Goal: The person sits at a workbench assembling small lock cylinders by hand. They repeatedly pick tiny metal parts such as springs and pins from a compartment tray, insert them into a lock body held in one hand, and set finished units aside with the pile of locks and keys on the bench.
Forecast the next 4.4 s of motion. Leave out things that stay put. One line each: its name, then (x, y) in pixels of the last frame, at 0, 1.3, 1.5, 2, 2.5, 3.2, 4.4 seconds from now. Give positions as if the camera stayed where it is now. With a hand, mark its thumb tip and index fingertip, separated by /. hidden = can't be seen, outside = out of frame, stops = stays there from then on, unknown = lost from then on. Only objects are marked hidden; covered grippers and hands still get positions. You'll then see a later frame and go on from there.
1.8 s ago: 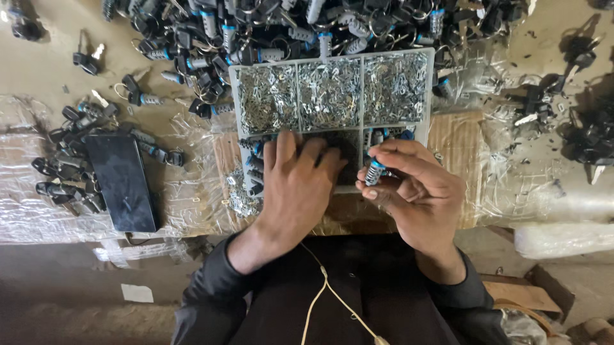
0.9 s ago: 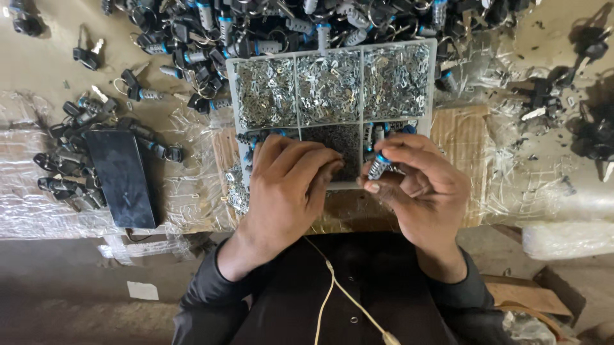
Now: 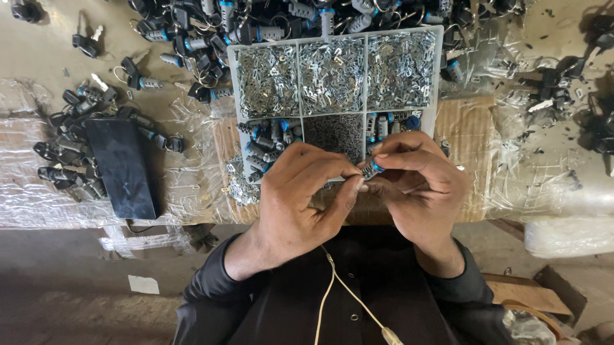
grey lock cylinder with blue cap: (370, 169) (367, 143) (367, 146) (467, 166) (445, 249) (389, 227) (469, 214)
left hand: (354, 181)/(351, 172) (346, 146)/(338, 133) (345, 156)/(337, 148) (347, 211)/(347, 199) (377, 219)/(383, 187) (341, 230)/(352, 222) (400, 209)/(411, 190)
right hand: (377, 178)/(379, 160) (359, 156)/(375, 131) (357, 156)/(376, 136) (448, 172)/(486, 150) (428, 260)/(455, 242) (383, 242)/(398, 218) (474, 220)/(479, 212)

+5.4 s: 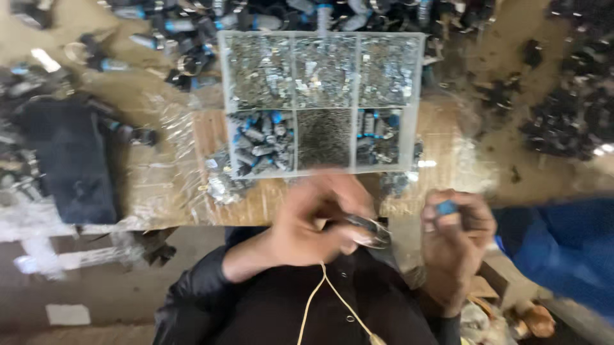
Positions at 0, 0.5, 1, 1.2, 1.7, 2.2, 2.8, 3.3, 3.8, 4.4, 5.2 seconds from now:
grey lock cylinder with blue cap: hidden hidden hidden hidden (362, 128) (362, 139) (361, 140) (355, 149) (361, 144) (347, 149) (357, 140)
black-headed keys on a ring: (368, 231) (322, 261) hidden hidden hidden hidden hidden hidden hidden hidden hidden
left hand: (360, 225)/(360, 190) (324, 256)/(341, 234) (297, 75)/(302, 63) (317, 139)/(315, 137) (311, 148)/(316, 131) (327, 150)/(335, 139) (332, 150)/(336, 138) (342, 150)/(339, 138) (332, 145)/(332, 136) (344, 151)/(338, 143) (325, 141)/(327, 132)
right hand: (435, 216)/(444, 202) (347, 237)/(342, 209) (376, 134)/(376, 122) (381, 134)/(375, 121) (360, 150)/(367, 124) (353, 158)/(372, 128) (350, 157)/(372, 127) (347, 158)/(364, 142) (350, 159)/(370, 132) (341, 160)/(356, 143) (347, 157)/(365, 126)

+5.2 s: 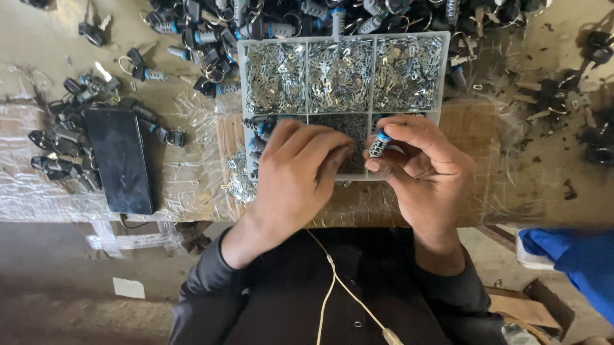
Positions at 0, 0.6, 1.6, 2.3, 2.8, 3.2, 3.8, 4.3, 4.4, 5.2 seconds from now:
grey lock cylinder with blue cap: (379, 145) (374, 150) (366, 157) (381, 142) (380, 148) (369, 154) (381, 149) (377, 147) (379, 148) (384, 146)
left hand: (344, 146)/(346, 136) (359, 151)/(354, 141) (354, 162)/(339, 152) (335, 147)/(342, 135) (357, 156)/(352, 142) (354, 146)/(347, 135) (348, 145)/(350, 133) (344, 143)/(343, 130) (344, 143)/(346, 132) (348, 153)/(352, 139)
right hand: (368, 162)/(387, 130) (366, 162)/(384, 138) (360, 166)/(374, 149) (371, 157)/(392, 135) (371, 160)/(390, 137) (367, 164)/(383, 144) (368, 164)/(391, 135) (367, 164)/(388, 142) (367, 165)/(389, 143) (371, 161)/(394, 138)

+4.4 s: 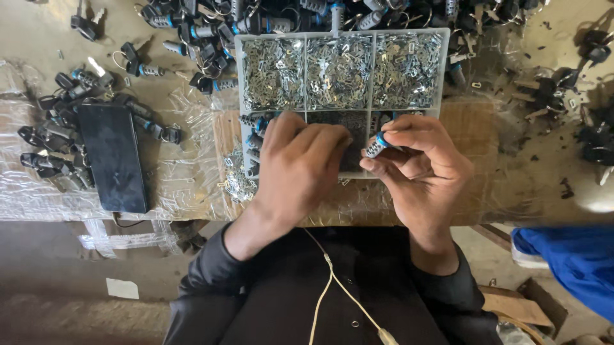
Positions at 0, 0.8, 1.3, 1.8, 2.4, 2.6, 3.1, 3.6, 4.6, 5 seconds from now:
grey lock cylinder with blue cap: (377, 146) (382, 144) (369, 152) (376, 145) (382, 139) (381, 139) (372, 153) (375, 144) (414, 266) (405, 244)
left hand: (342, 141)/(344, 130) (346, 151)/(350, 137) (358, 156)/(346, 144) (347, 148)/(346, 133) (339, 143)/(339, 135) (343, 145)/(345, 132) (350, 158)/(348, 146) (343, 151)/(340, 139) (432, 157)/(428, 149) (436, 201)/(458, 190)
right hand: (365, 163)/(388, 141) (369, 159)/(392, 136) (364, 162)/(380, 149) (365, 158)/(386, 137) (369, 154)/(390, 132) (370, 153)/(389, 130) (363, 159)/(382, 143) (365, 157)/(386, 133) (406, 271)/(423, 262) (402, 253)/(414, 244)

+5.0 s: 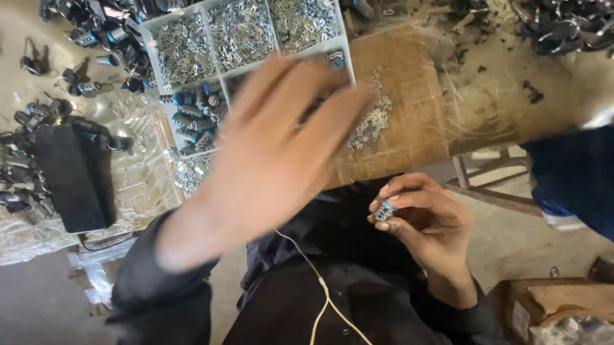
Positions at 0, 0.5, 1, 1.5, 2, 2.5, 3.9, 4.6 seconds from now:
grey lock cylinder with blue cap: (386, 210) (506, 174) (456, 173) (411, 219) (365, 225) (351, 222) (332, 220) (357, 231)
black-headed keys on a ring: hidden (408, 140) (393, 146) stops
left hand: (360, 122)/(365, 91) (380, 179)/(389, 157) (310, 209)/(317, 192) (331, 198)/(335, 171) (301, 215)/(305, 203) (332, 218)/(321, 208) (308, 228)/(302, 219) (297, 221)/(292, 202)
right hand: (386, 222)/(393, 206) (477, 187)/(523, 153) (440, 193)/(480, 146) (405, 242)/(418, 210) (366, 244)/(371, 210) (351, 234)/(350, 207) (335, 233)/(334, 205) (359, 240)/(358, 219)

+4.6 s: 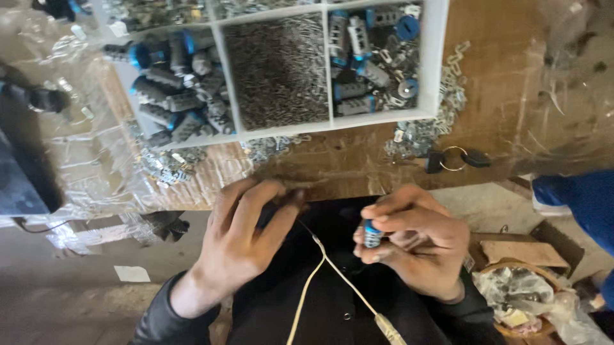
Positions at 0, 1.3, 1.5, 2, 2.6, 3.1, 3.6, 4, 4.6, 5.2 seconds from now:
grey lock cylinder with blue cap: (372, 234) (337, 229) (320, 222) (320, 232) (354, 217) (352, 217) (317, 246) (352, 227) (320, 263) (353, 219)
left hand: (301, 211)/(299, 191) (249, 211)/(246, 185) (263, 188)/(233, 148) (257, 219)/(258, 194) (323, 225)/(320, 218) (328, 239)/(330, 233) (304, 235)/(310, 224) (292, 217)/(295, 205) (314, 261)/(317, 233) (288, 210)/(289, 202)
right hand: (372, 242)/(376, 221) (336, 239)/(335, 215) (324, 238)/(322, 212) (323, 246)/(321, 221) (353, 233)/(357, 201) (350, 235)/(353, 198) (327, 255)/(321, 228) (352, 242)/(355, 210) (328, 262)/(322, 237) (352, 236)/(359, 196)

